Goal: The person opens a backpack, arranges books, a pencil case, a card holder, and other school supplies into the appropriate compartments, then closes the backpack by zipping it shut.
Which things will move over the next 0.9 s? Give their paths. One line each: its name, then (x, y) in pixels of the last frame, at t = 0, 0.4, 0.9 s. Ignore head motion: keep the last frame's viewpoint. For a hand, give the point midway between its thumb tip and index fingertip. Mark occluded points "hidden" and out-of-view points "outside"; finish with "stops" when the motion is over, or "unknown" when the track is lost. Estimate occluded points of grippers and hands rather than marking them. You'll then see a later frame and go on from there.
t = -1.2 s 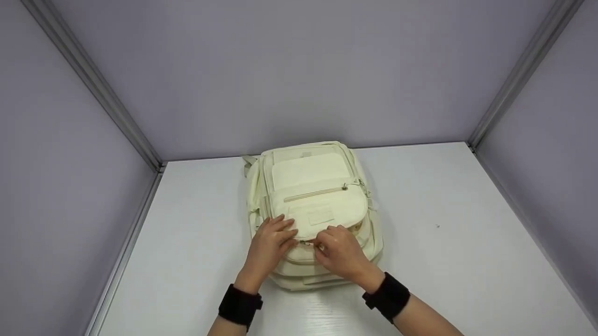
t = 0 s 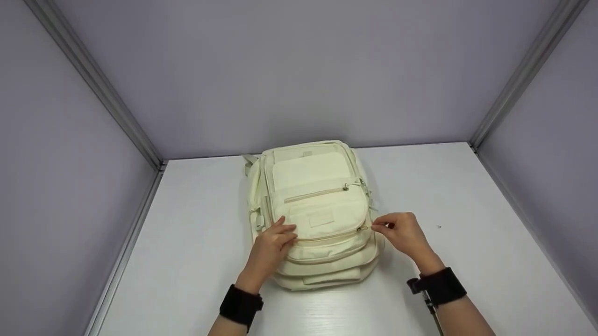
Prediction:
right hand: (371, 224) (377, 213) (376, 195)

